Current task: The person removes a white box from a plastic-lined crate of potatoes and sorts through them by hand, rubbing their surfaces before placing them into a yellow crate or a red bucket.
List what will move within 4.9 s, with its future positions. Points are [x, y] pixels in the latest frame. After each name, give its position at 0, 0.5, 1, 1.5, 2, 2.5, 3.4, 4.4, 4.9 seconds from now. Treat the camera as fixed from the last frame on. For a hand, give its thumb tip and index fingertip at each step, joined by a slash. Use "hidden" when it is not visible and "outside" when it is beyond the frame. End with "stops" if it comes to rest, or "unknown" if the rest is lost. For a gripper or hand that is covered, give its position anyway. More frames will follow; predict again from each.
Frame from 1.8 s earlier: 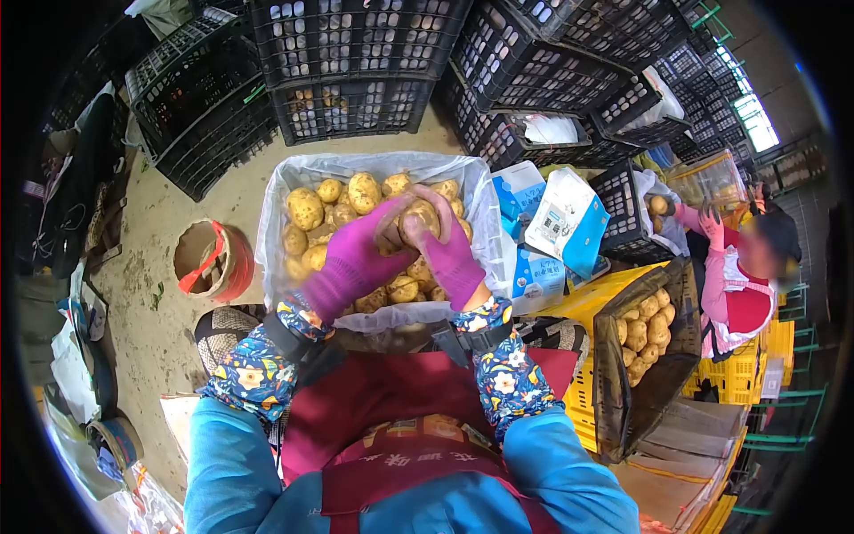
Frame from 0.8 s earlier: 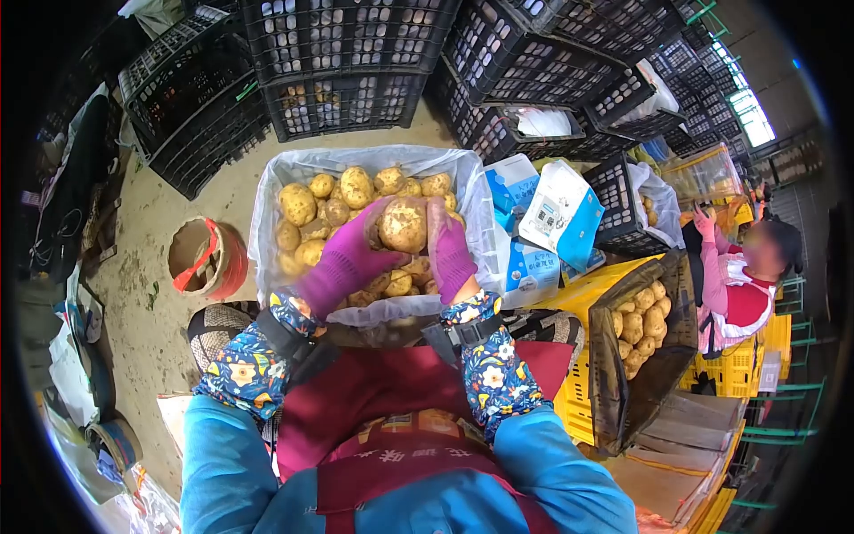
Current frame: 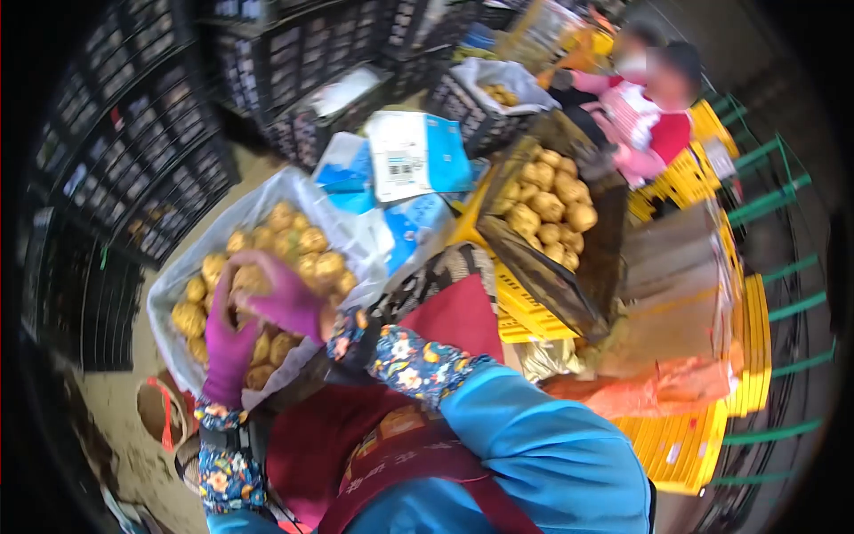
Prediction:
small oval potato: hidden [207, 320] [188, 326] [205, 326] [198, 322] [199, 324] [281, 321] [762, 244] hidden
left hand: [256, 311]/[229, 269] [188, 303]/[203, 287] [163, 305]/[184, 295] [181, 307]/[197, 297] [176, 305]/[193, 293] [206, 314]/[197, 299] [335, 263]/[357, 259] [231, 248]/[254, 233] [155, 319]/[168, 303]
right hand: [243, 292]/[241, 259] [491, 171]/[489, 168] [324, 277]/[309, 265] [318, 290]/[324, 267] [327, 289]/[321, 254] [304, 279]/[308, 242] [703, 388]/[715, 397] [767, 249]/[784, 249] [290, 264]/[285, 231]

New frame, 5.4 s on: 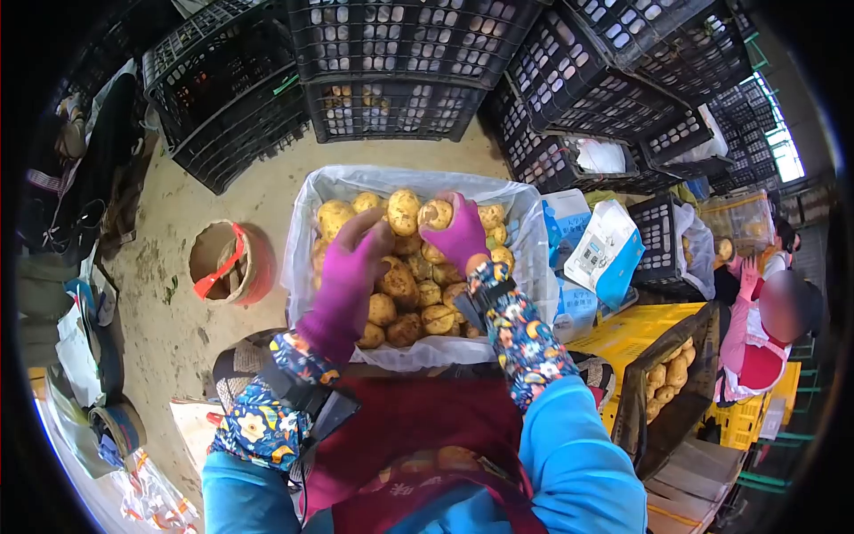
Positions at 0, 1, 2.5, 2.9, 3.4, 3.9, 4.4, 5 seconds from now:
round blemished potato: [435, 215] [455, 254] hidden hidden hidden hidden hidden hidden
long yellow potato: [403, 211] hidden [404, 205] [445, 257] [480, 285] [486, 297] [678, 403] hidden
left hand: [382, 226]/[383, 215] [415, 246]/[421, 228] [323, 211]/[340, 198] [433, 261]/[439, 242] [456, 309]/[472, 241] [457, 292]/[456, 245] [402, 255]/[419, 240] [365, 232]/[381, 217]
right hand: [424, 228]/[442, 197] [484, 254]/[478, 231] [388, 216]/[420, 201] [434, 279]/[451, 225] [510, 271]/[481, 257] [456, 324]/[501, 251] [672, 399]/[694, 398] [434, 259]/[433, 234]

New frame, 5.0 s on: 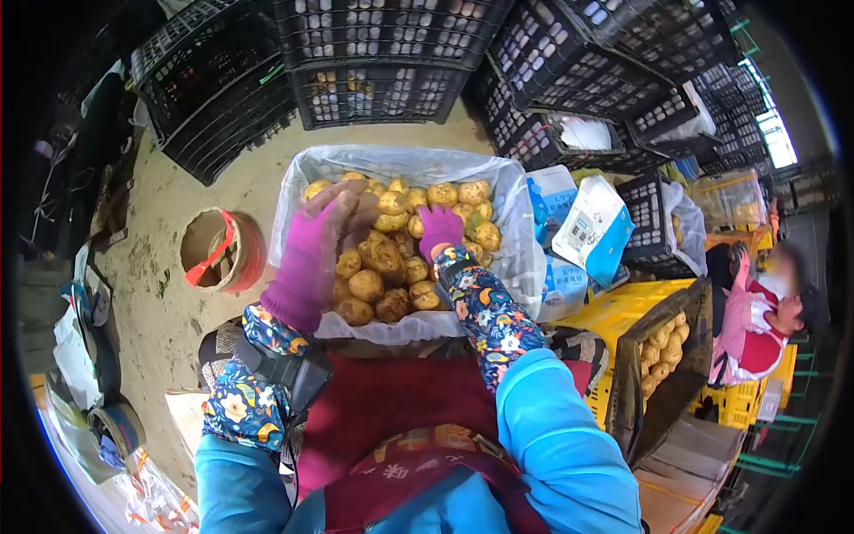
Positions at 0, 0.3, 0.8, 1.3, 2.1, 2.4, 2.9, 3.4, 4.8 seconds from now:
large round potato: hidden [443, 213] [451, 256] [547, 277] hidden hidden hidden hidden hidden
oval yellow potato: hidden hidden hidden hidden [391, 202] [390, 211] [431, 248] [373, 240] [407, 221]
left hand: [346, 195]/[362, 184] [379, 213]/[384, 203] [421, 234]/[421, 220] [421, 252]/[427, 229] [308, 188]/[326, 177] [350, 213]/[355, 212] [433, 278]/[434, 227] [370, 240]/[379, 203] [410, 259]/[408, 222]
right hand: [421, 236]/[419, 210] [461, 204]/[440, 200] [459, 263]/[475, 219] [579, 275]/[555, 255] [394, 215]/[401, 194] [383, 232]/[392, 189] [452, 248]/[461, 216] [447, 219]/[443, 224] [443, 202]/[462, 169]

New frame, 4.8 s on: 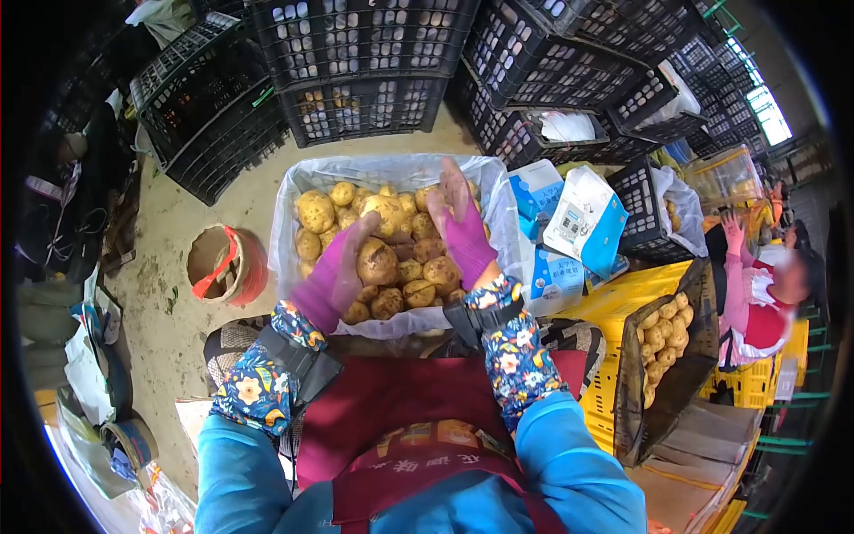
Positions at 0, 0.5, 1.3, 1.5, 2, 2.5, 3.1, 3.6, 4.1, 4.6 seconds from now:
oval yellow potato: [383, 215] [667, 303] [778, 447] hidden hidden hidden hidden hidden hidden hidden
large speckled potato: [315, 211] [315, 211] [315, 211] [315, 211] [315, 211] [312, 209] [428, 243] hidden hidden hidden
smooth yellow potato: hidden hidden hidden hidden hidden hidden hidden [331, 274] [320, 265] [370, 256]
left hand: [387, 248]/[384, 216] [342, 208]/[371, 203] [604, 282]/[585, 272] [466, 217]/[466, 214] [224, 191]/[252, 181] [209, 195]/[232, 186] [378, 208]/[389, 195] [256, 190]/[276, 177] [246, 190]/[264, 177] [359, 225]/[380, 226]
right hand: [417, 196]/[434, 166] [656, 307]/[679, 288] [782, 442]/[790, 452] [775, 398]/[778, 400] [421, 254]/[431, 210] [302, 212]/[317, 199] [462, 237]/[414, 221] [685, 341]/[675, 295] [330, 283]/[325, 249] [394, 244]/[391, 210]

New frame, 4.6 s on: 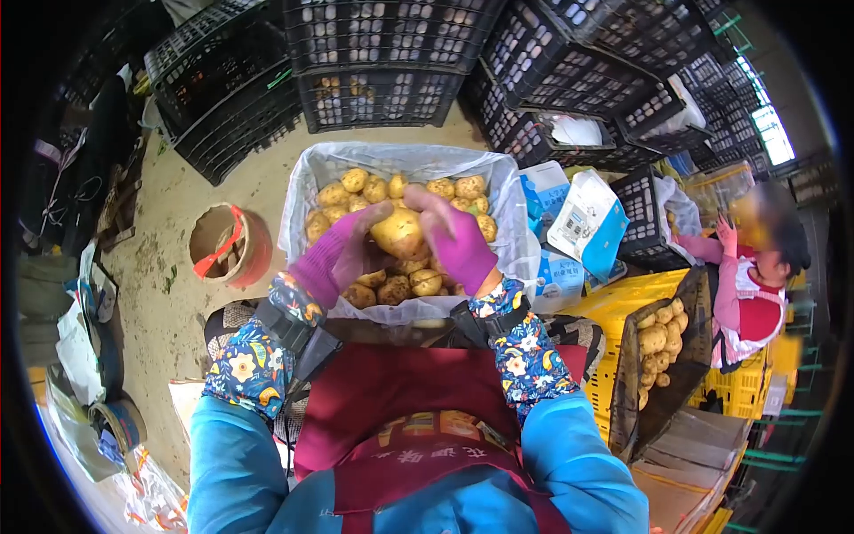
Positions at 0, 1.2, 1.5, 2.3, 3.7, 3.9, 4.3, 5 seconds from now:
very large yellow potato: hidden hidden [385, 229] [455, 217] [458, 235] [527, 249] hidden hidden
left hand: [383, 205]/[401, 208] [309, 172]/[326, 164] [302, 162]/[322, 157] [421, 205]/[418, 190] [435, 243]/[439, 189] [397, 202]/[403, 181] [345, 195]/[345, 175] [321, 173]/[316, 165]
right hand: [418, 225]/[414, 193] [365, 244]/[370, 216] [374, 244]/[393, 211] [478, 226]/[483, 205] [461, 265]/[477, 222] [554, 273]/[539, 244] [680, 367]/[673, 347] [372, 248]/[363, 228]

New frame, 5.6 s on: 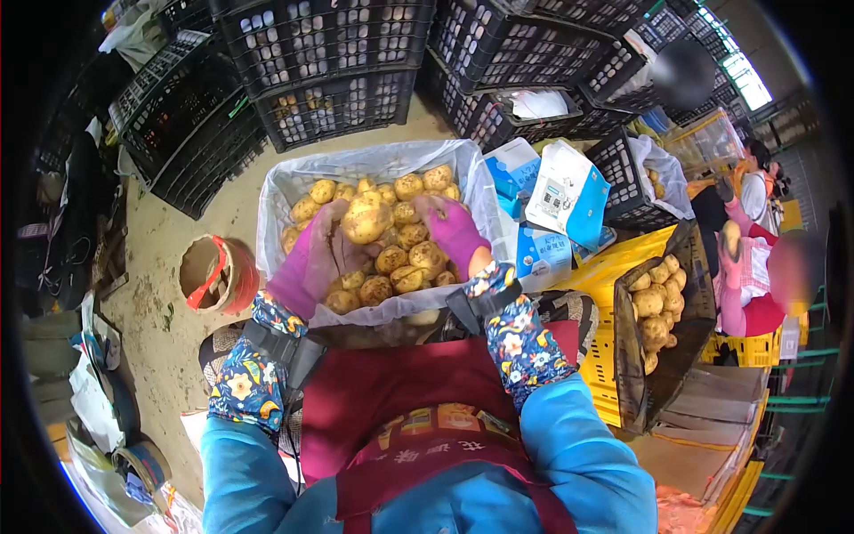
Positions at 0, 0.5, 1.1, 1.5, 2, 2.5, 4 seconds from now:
dirt-spotted potato: [366, 218] [396, 226] hidden hidden hidden hidden hidden
left hand: [337, 203]/[371, 205] [342, 207]/[374, 215] [309, 196]/[335, 187] [282, 191]/[310, 180] [293, 191]/[316, 183] [387, 239]/[365, 186] [333, 201]/[339, 194]
right hand: [418, 212]/[425, 193] [388, 242]/[400, 205] [632, 255]/[632, 253] [429, 265]/[411, 246] [436, 269]/[422, 253] [407, 210]/[388, 214] [431, 240]/[436, 227]

